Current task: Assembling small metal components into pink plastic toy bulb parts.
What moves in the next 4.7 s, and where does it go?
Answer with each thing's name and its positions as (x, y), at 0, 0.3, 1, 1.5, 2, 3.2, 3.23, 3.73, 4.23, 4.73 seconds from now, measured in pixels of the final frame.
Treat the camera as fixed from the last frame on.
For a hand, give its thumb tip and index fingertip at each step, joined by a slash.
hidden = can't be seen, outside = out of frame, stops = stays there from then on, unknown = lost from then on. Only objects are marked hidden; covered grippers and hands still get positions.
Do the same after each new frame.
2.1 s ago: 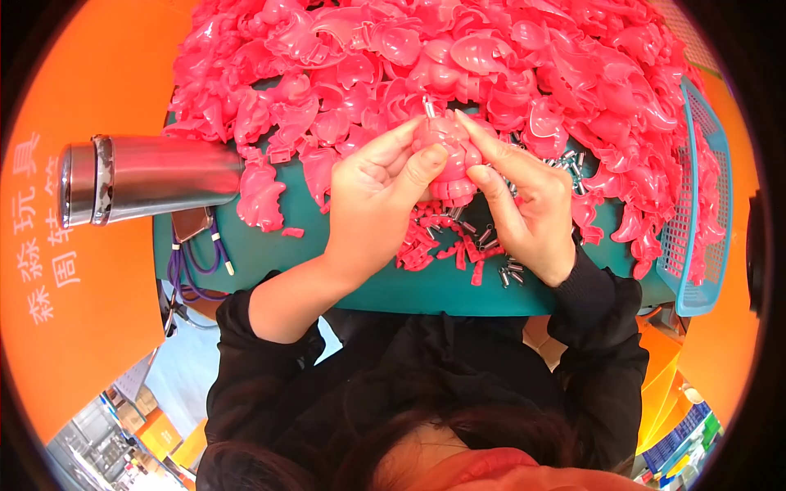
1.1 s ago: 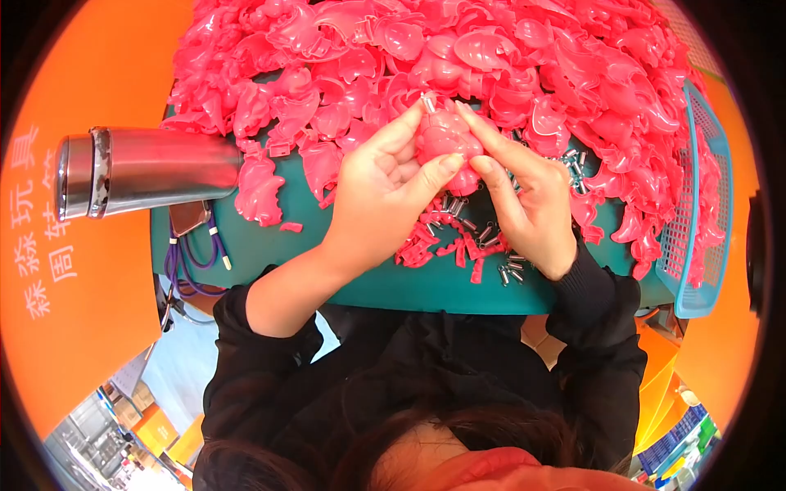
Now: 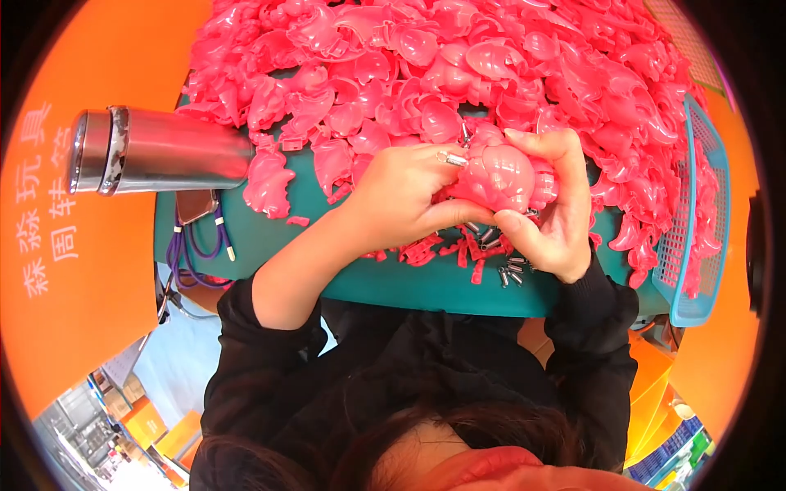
pink plastic toy body with metal pins: (501, 178) (507, 198) (701, 161) (706, 168) stops
pink plastic half shell: (268, 184) (268, 184) (266, 175) (264, 169) (422, 104) (463, 156) (462, 156) (470, 173) (463, 174) (420, 113)
small ribbed pink plastic dome: (485, 135) (485, 135) (485, 135) (485, 135) (501, 153) (492, 159) (492, 160) (488, 174) (478, 171) hidden
left hand: (480, 224)/(483, 176) (472, 216)/(470, 181) (381, 155)/(356, 125) (282, 185)/(262, 142) (365, 64)/(438, 66) (427, 112)/(484, 125) (426, 110)/(483, 124) (429, 113)/(494, 143) (437, 134)/(482, 142) (403, 85)/(414, 68)
right hand: (488, 221)/(519, 140) (472, 226)/(498, 156) (678, 144)/(692, 127) (701, 153)/(722, 164) (495, 172)/(496, 131) (495, 178)/(482, 170) (496, 178)/(484, 170) (490, 185)/(481, 187) (477, 192)/(475, 191) (535, 201)/(526, 184)

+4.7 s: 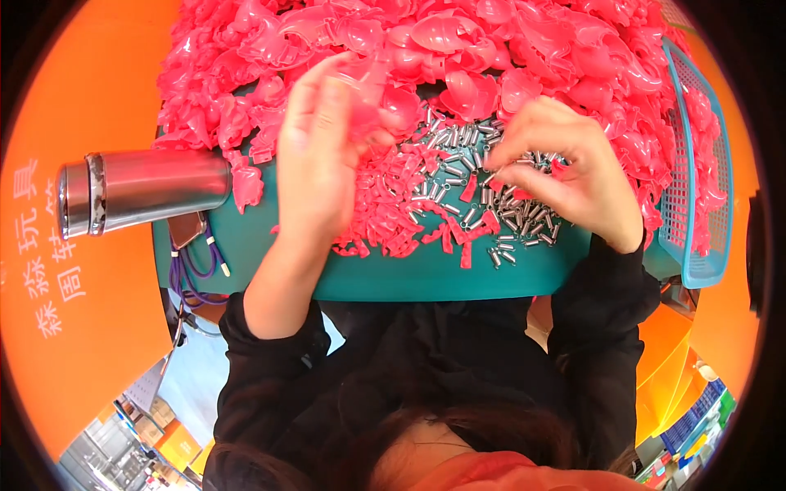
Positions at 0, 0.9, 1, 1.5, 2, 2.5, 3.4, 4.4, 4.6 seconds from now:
pink plastic half shell: (365, 104) (430, 155) (439, 171) (446, 188) (443, 192) (324, 62) (373, 91) (448, 165) (442, 160)
small silver metal pin: (489, 171) (489, 128) (470, 144) (463, 149) (461, 158) (286, 45) (336, 59) (428, 119) (420, 114)
small silver metal pin: hidden hidden hidden hidden hidden hidden (438, 174) (443, 125) (436, 118)
left hand: (345, 81)/(361, 60) (406, 119)/(433, 123) (425, 133)/(449, 142) (433, 144)/(460, 154) (414, 132)/(460, 165) (275, 66)/(317, 43) (329, 82)/(365, 61) (417, 135)/(451, 136) (412, 132)/(452, 132)
right hand: (513, 175)/(500, 158) (498, 145)/(493, 140) (487, 141)/(482, 137) (479, 152)/(482, 150) (481, 154)/(480, 148) (441, 202)/(440, 195) (453, 184)/(453, 171) (478, 139)/(463, 122) (479, 141)/(457, 121)

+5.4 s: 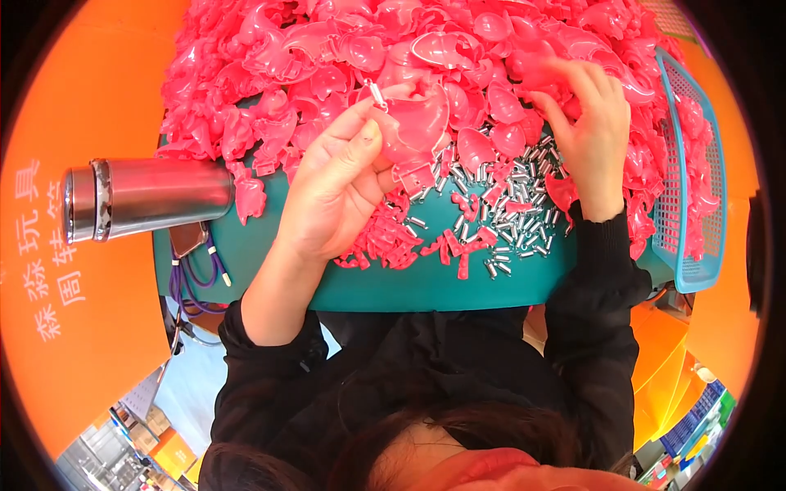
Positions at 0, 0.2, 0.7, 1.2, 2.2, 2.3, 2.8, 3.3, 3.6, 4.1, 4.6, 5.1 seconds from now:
pink plastic half shell: (415, 130) (415, 127) (417, 127) (420, 127) (417, 150) (420, 150) (430, 165) (428, 165) (424, 163) (419, 156) (453, 169) (471, 208)
small ribbed pink plastic dome: hidden hidden hidden hidden (424, 162) (426, 162) (431, 174) (431, 170) (428, 157) (423, 150) (456, 159) (474, 197)
small silver metal pin: (376, 93) (377, 92) (379, 95) (383, 96) (403, 122) (405, 122) (417, 139) (410, 134) (410, 128) (403, 122) (408, 139) (416, 195)
small silver metal pin: (381, 97) (382, 96) (385, 97) (388, 97) (408, 121) (411, 121) (422, 137) (415, 132) (413, 126) (408, 121) (411, 136) (417, 192)
pink plastic half shell: (540, 80) (543, 79) (508, 114) (508, 106) (470, 139) (469, 139) (458, 151) (451, 154) (453, 163) (448, 162) (475, 163) (486, 190)
left hand: (370, 117)/(395, 92) (373, 121)/(399, 93) (379, 126)/(401, 104) (392, 139)/(404, 122) (429, 183)/(400, 107) (430, 185)/(404, 108) (441, 199)/(410, 124) (435, 189)/(412, 129) (437, 179)/(422, 129) (429, 170)/(420, 128) (453, 192)/(429, 104) (458, 244)/(461, 151)
right hand: (551, 88)/(561, 68) (541, 85)/(549, 62) (514, 117)/(516, 67) (512, 122)/(507, 78) (488, 159)/(486, 117) (488, 161)/(486, 118) (466, 179)/(465, 135) (461, 179)/(451, 138) (464, 165)/(450, 133) (459, 166)/(450, 133) (469, 198)/(483, 115) (475, 216)/(483, 154)

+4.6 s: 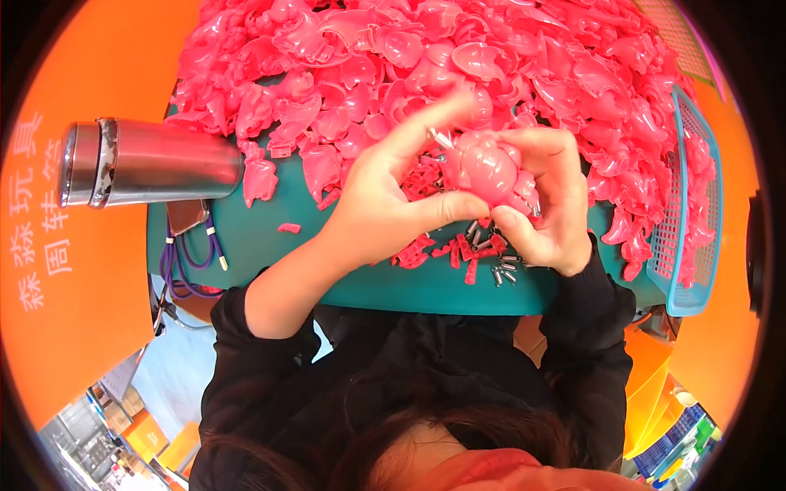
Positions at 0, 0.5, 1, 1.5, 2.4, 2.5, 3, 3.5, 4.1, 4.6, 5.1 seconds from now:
pink plastic half shell: (481, 174) (494, 215) (500, 177) (634, 113) hidden hidden hidden hidden hidden hidden hidden
small ribbed pink plastic dome: (485, 166) (498, 204) hidden hidden hidden hidden hidden hidden hidden hidden hidden
small silver metal pin: (441, 139) (443, 196) (492, 172) hidden hidden hidden hidden hidden hidden hidden hidden
small silver metal pin: (445, 136) (444, 192) (495, 169) hidden hidden hidden hidden hidden hidden hidden hidden
pink plastic half shell: (504, 172) (510, 199) (515, 167) (643, 109) hidden hidden hidden hidden hidden hidden hidden
pink plastic half shell: hidden hidden hidden hidden (396, 119) (405, 122) (438, 128) (450, 170) (475, 163) (482, 170) (479, 173)
small ribbed pink plastic dome: (493, 160) (493, 160) (493, 160) (493, 160) (485, 164) (486, 164) (481, 157) (473, 177) (499, 166) (494, 163) (490, 169)
left hand: (479, 197)/(466, 108) (476, 249)/(491, 159) (471, 202)/(458, 171) (398, 105)/(368, 93) (341, 83)/(375, 70) (353, 88)/(388, 76) (405, 114)/(431, 78) (434, 164)/(473, 106) (471, 199)/(478, 107) (476, 209)/(480, 118) (474, 213)/(477, 120)
right hand: (493, 204)/(516, 127) (497, 222)/(512, 165) (490, 206)/(509, 144) (642, 122)/(645, 81) (500, 181)/(510, 154) (497, 184)/(503, 159) (510, 160)/(512, 143) (485, 180)/(484, 174) (528, 161)/(520, 174) (523, 161)/(513, 182) (513, 170)/(512, 189)

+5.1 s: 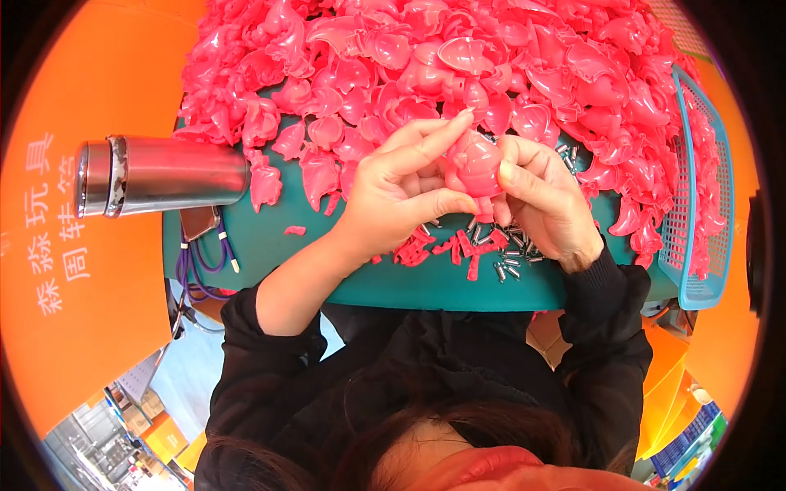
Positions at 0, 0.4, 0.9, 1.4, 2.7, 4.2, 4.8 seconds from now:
pink plastic half shell: (469, 168) (466, 170) (463, 149) (466, 128) (421, 109) (463, 202) (468, 215)
small ribbed pink plastic dome: (479, 163) (476, 166) (471, 147) hidden hidden hidden hidden
left hand: (468, 209)/(465, 115) (468, 211)/(466, 114) (473, 191)/(451, 113) (444, 158)/(453, 134) (395, 116)/(407, 106) (457, 171)/(471, 176) (459, 184)/(470, 188)
right hand: (502, 162)/(504, 182) (501, 169)/(506, 187) (483, 163)/(490, 172) (459, 187)/(461, 164) (498, 170)/(502, 161) (492, 159)/(488, 158) (487, 176)/(491, 173)

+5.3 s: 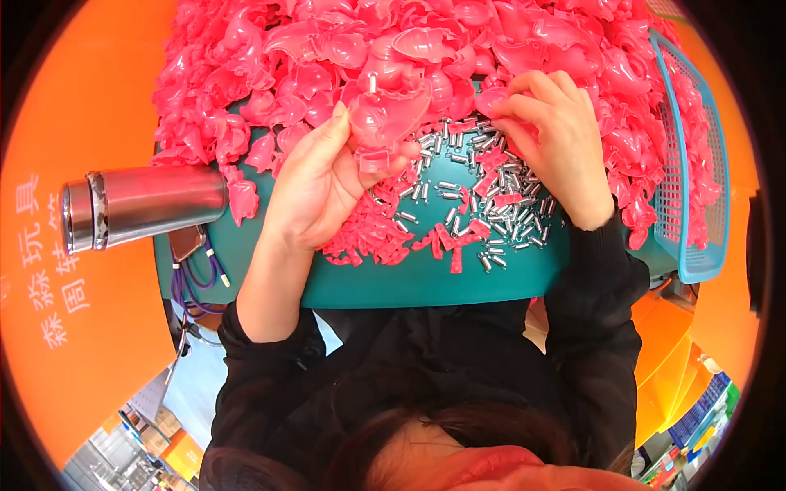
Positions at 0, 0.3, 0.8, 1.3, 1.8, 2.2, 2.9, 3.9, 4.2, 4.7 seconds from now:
pink plastic half shell: (386, 119) (343, 95) (346, 93) (436, 162) (439, 176) (435, 175) (427, 164) (374, 112) (382, 114) (407, 132)
small silver metal pin: (372, 83) (313, 66) (312, 66) (421, 117) (417, 128) (414, 129) (407, 120) (334, 83) (344, 86) (375, 100)
small silver metal pin: hidden hidden (456, 130) (446, 127) (432, 131) (427, 130) (418, 127) (339, 85) (349, 89) (381, 100)
pink plastic half shell: hidden hidden hidden hidden hidden hidden hidden (556, 188) (563, 181) (432, 101)
left hand: (332, 105)/(386, 102) (297, 97)/(351, 84) (295, 96)/(341, 83) (410, 150)/(422, 133) (413, 156)/(427, 144) (409, 149)/(438, 146) (390, 140)/(424, 136) (333, 107)/(364, 91) (332, 113)/(368, 95) (380, 133)/(395, 103)
right hand: (512, 121)/(510, 106) (511, 124)/(508, 109) (475, 132)/(473, 122) (471, 135)/(465, 121) (459, 144)/(451, 132) (461, 148)/(444, 128) (467, 156)/(431, 121) (522, 105)/(522, 93) (565, 207)/(573, 177) (474, 97)/(455, 64)

